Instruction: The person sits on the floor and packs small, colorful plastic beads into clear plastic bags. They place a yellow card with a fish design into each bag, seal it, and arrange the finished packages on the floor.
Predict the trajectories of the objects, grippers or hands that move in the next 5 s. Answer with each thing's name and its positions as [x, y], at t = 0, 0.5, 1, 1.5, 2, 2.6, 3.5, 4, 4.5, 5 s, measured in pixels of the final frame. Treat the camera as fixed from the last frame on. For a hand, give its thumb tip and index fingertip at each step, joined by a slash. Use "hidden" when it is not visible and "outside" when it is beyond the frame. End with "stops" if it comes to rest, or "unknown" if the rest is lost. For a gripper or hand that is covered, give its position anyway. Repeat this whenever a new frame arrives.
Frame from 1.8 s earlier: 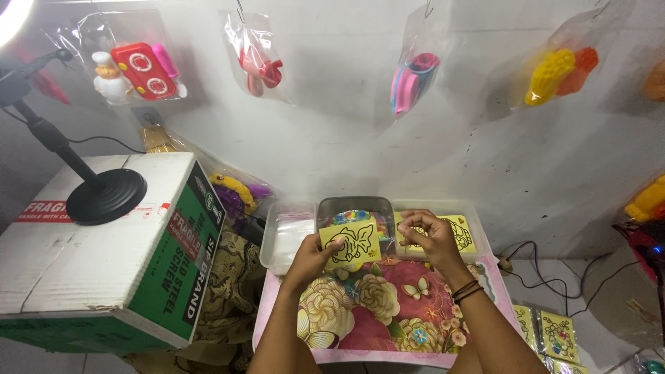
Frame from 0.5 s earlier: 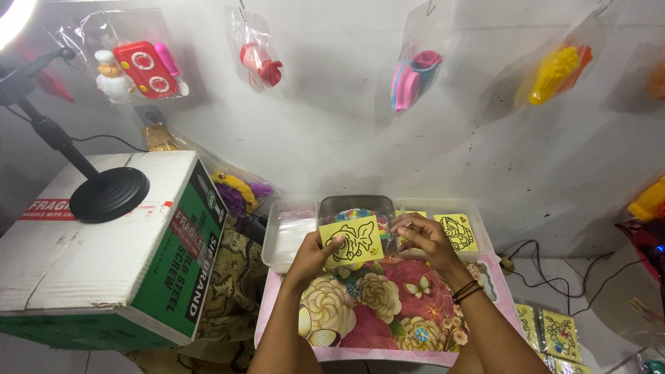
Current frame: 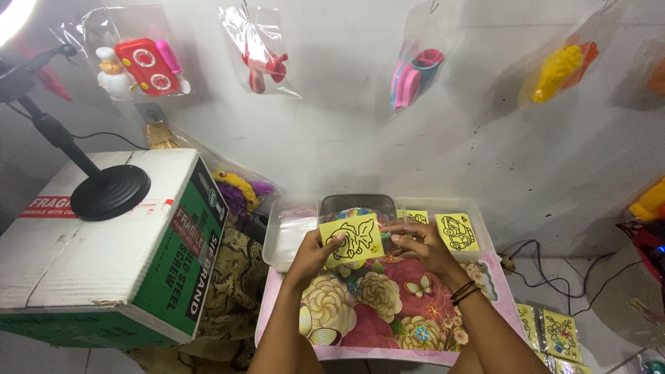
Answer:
right hand: [393, 237]/[382, 231] [385, 245]/[381, 244] [383, 244]/[387, 247] [383, 243]/[385, 244] [383, 242]/[386, 245] [383, 236]/[382, 238] [385, 235]/[381, 230] [387, 236]/[380, 227] [385, 239]/[381, 237] [387, 240]/[390, 253]

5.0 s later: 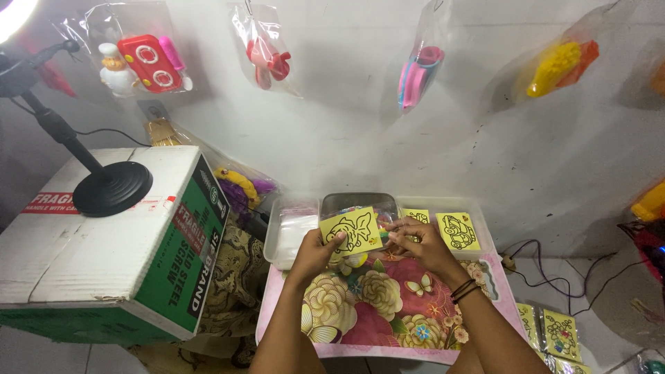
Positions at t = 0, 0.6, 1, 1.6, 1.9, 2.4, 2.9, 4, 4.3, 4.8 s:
right hand: [388, 238]/[391, 251] [403, 229]/[405, 231] [401, 232]/[409, 238] [401, 229]/[410, 236] [401, 230]/[410, 236] [401, 228]/[412, 231] [403, 228]/[412, 228] [402, 228]/[413, 227] [401, 227]/[412, 222] [401, 227]/[410, 216]

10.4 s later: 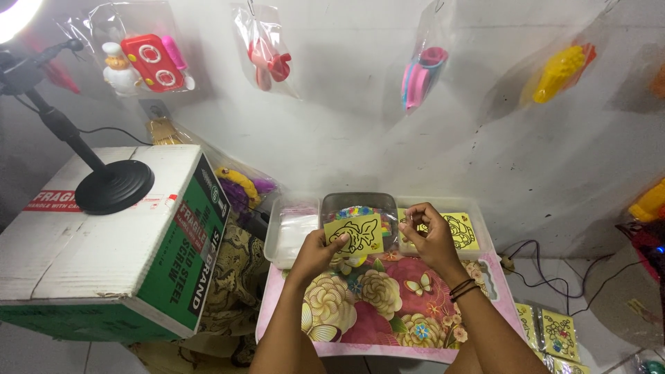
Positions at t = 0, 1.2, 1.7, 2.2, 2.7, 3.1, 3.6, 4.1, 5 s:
yellow fish card in a clear plastic bag: [354, 236] [334, 214] [295, 202] [294, 201] [296, 201] [300, 202] [304, 202] stops
left hand: [354, 238]/[353, 244] [330, 217]/[334, 227] [284, 220]/[292, 227] [286, 210]/[295, 219] [288, 206]/[297, 215] [292, 205]/[303, 216] [296, 206]/[306, 217] [301, 209]/[311, 221] [300, 209]/[310, 221]
right hand: [401, 225]/[407, 216] [396, 223]/[402, 212] [379, 245]/[377, 231] [348, 271]/[338, 251] [349, 265]/[337, 255] [347, 260]/[337, 254] [355, 244]/[357, 244] [363, 258]/[363, 255] [362, 277]/[360, 278]

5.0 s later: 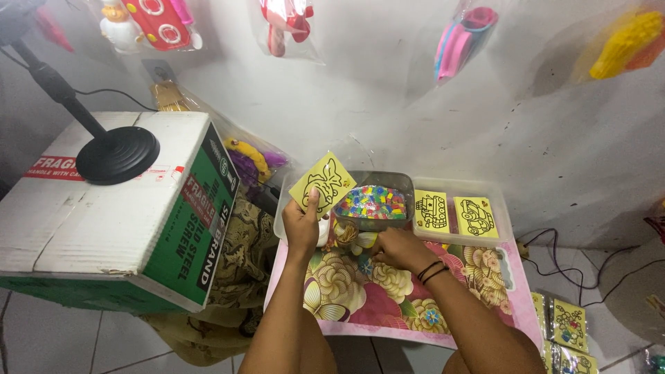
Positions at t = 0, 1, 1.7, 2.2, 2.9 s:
yellow fish card in a clear plastic bag: [323, 184] [323, 184] [324, 185] [328, 187] [334, 194]
right hand: [375, 260]/[372, 261] [373, 259]/[375, 263] [386, 258]/[384, 254] [383, 261]/[383, 260] [381, 254]/[379, 257]

